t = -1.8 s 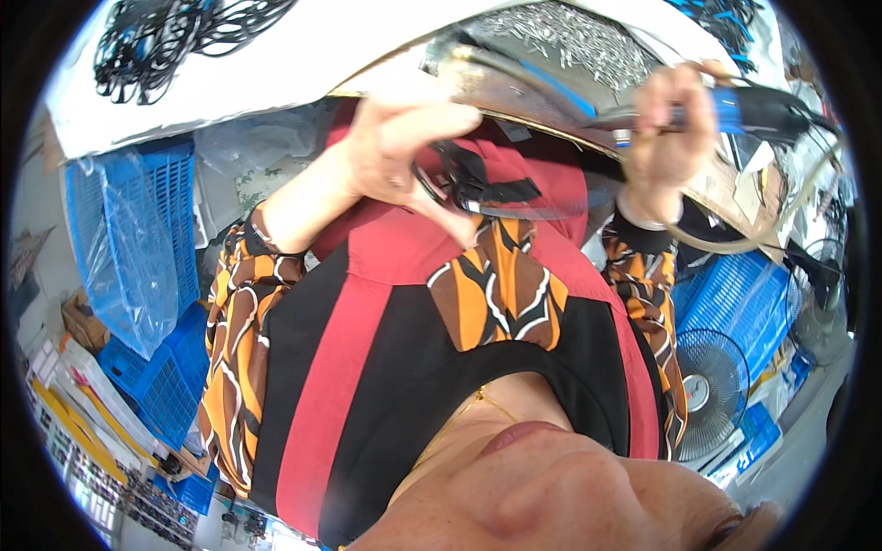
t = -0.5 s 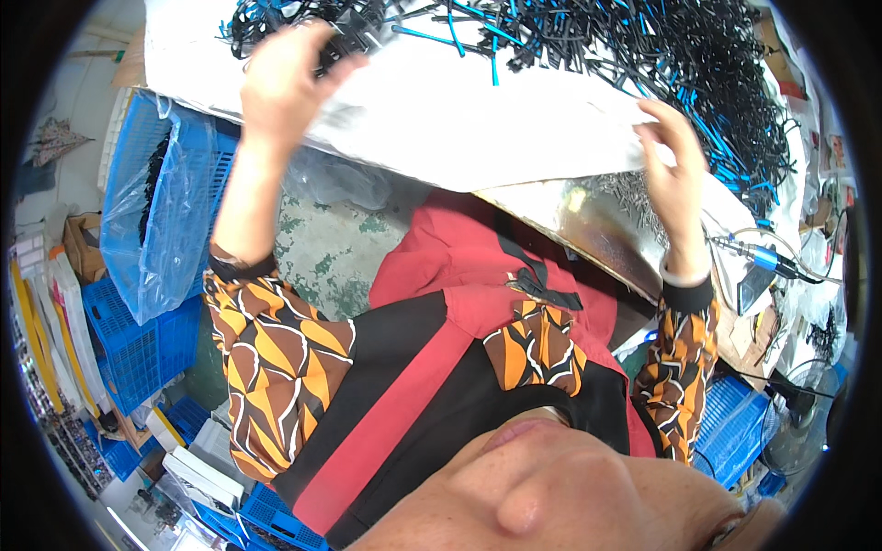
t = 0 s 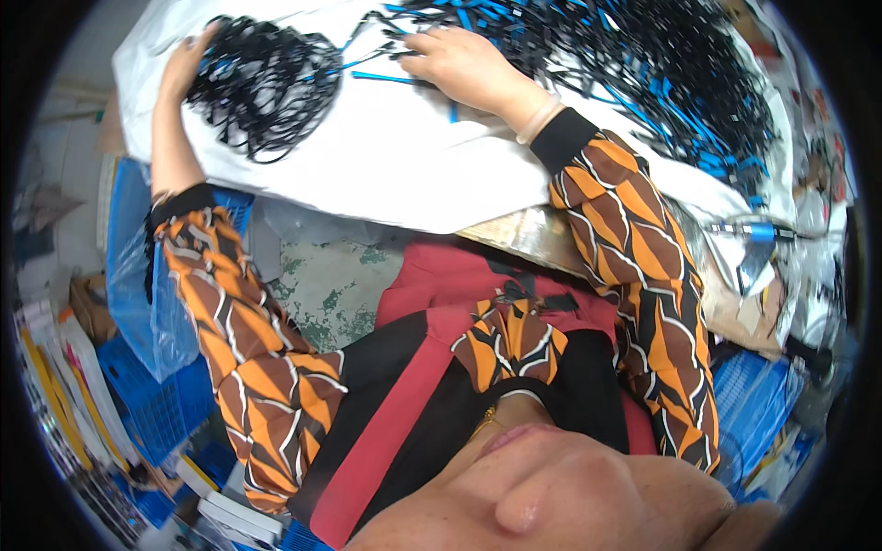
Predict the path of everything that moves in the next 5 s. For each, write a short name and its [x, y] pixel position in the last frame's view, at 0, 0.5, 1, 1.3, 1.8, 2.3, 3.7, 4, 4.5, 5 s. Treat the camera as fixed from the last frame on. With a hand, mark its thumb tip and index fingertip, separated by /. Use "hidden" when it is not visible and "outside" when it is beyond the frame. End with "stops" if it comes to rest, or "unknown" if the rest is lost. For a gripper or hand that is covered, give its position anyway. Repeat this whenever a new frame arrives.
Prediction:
black glasses frame: hidden hidden hidden hidden [541, 298] [541, 311] [544, 254] [567, 269] stops
black and blue glasses arm: hidden hidden hidden hidden hidden [654, 252] [566, 308] [585, 266] [615, 281] [592, 280]
black and blue glasses arm: hidden hidden hidden hidden hidden [644, 237] [695, 274] [662, 243] [649, 233] [611, 233]
bunch of black glasses frames: [262, 85] [298, 124] stops
left hand: [217, 24]/[199, 35] outside outside outside [585, 311]/[574, 324] [587, 257]/[618, 292] [530, 217]/[558, 225] [577, 295]/[548, 264] [566, 293]/[566, 274] [568, 300]/[546, 286]
right hand: [426, 71]/[408, 64] [676, 43]/[674, 26] [687, 54]/[682, 40] [683, 51]/[684, 40] [738, 129]/[743, 131] [622, 224]/[627, 220] [689, 235]/[674, 230] [640, 219]/[638, 217] [627, 217]/[636, 212] [629, 205]/[623, 203]

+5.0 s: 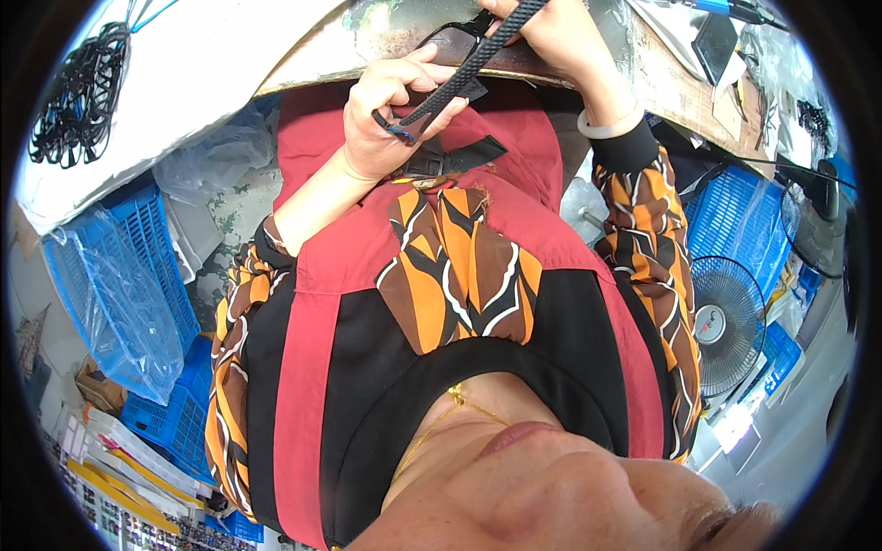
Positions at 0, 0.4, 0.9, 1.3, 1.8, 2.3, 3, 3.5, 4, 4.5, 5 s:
blue and black electric screwdriver: [714, 6] [714, 6] [713, 6] outside [655, 9] [658, 18] outside outside outside outside outside
black glasses frame: [427, 66] [338, 28] [343, 93] [411, 147] [411, 141] [413, 148] [327, 51] [365, 80] [367, 80] [381, 123] [402, 79]
black and blue glasses arm: [475, 62] [227, 21] [176, 162] [248, 120] [239, 112] [237, 118] [376, 195] [434, 207] [439, 206] [465, 205] [494, 171]
black and blue glasses arm: [493, 14] [479, 9] [456, 3] outside outside [398, 3] [505, 99] [485, 61] [481, 54] [481, 135] [498, 42]
left hand: [459, 102]/[405, 89] [325, 39]/[293, 6] outside [461, 71]/[482, 104] [451, 57]/[479, 86] [454, 62]/[484, 95] [289, 43]/[315, 23] [409, 107]/[383, 89] [412, 119]/[392, 103] [418, 118]/[401, 99] [451, 141]/[441, 135]

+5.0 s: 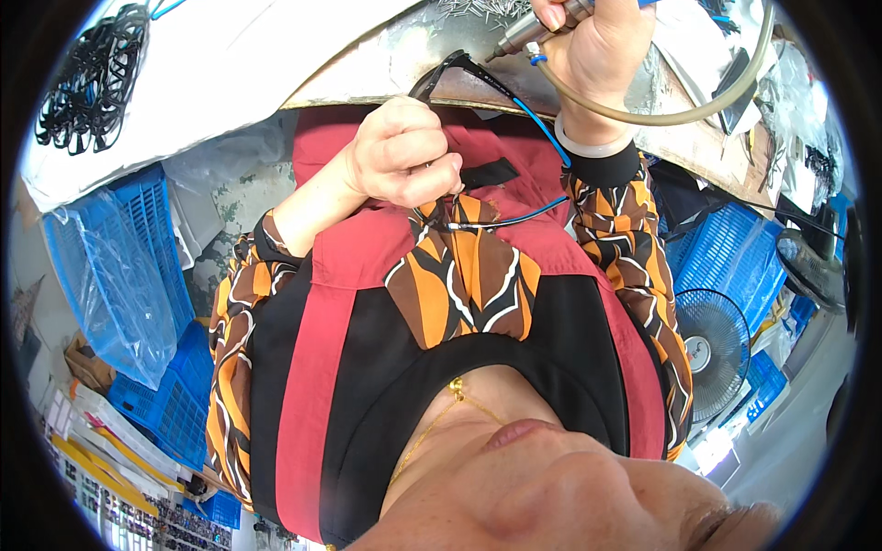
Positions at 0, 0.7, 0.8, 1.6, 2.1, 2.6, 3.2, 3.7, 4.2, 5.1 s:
blue and black electric screwdriver: [586, 7] outside outside outside [703, 27] [696, 44] stops
black glasses frame: [427, 110] [435, 109] [435, 109] [438, 126] [339, 114] [249, 44] stops
black and blue glasses arm: [507, 222] [528, 202] [528, 202] [524, 202] [317, 65] [197, 19] stops
black and blue glasses arm: [528, 110] [528, 104] [527, 104] [514, 119] [468, 48] outside stops
black and blue glasses arm: hidden hidden hidden hidden hidden hidden hidden hidden [576, 23] [558, 42]
left hand: [465, 172]/[459, 169] [461, 174]/[466, 191] [462, 175]/[466, 192] [462, 192]/[460, 211] [416, 144]/[376, 131] outside unknown

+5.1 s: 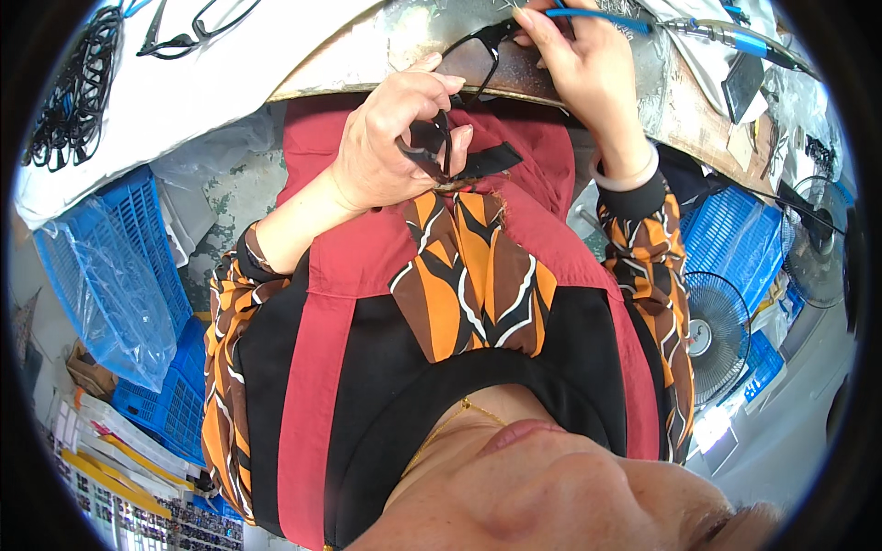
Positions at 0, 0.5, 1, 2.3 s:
black glasses frame: [452, 99] [433, 79] [411, 182] [422, 68]
black and blue glasses arm: [579, 15] [507, 8] [557, 289] [371, 40]
black and blue glasses arm: hidden hidden [576, 21] [550, 25]
left hand: [463, 130]/[436, 102] [442, 98]/[401, 86] [402, 33]/[480, 82] [413, 83]/outside

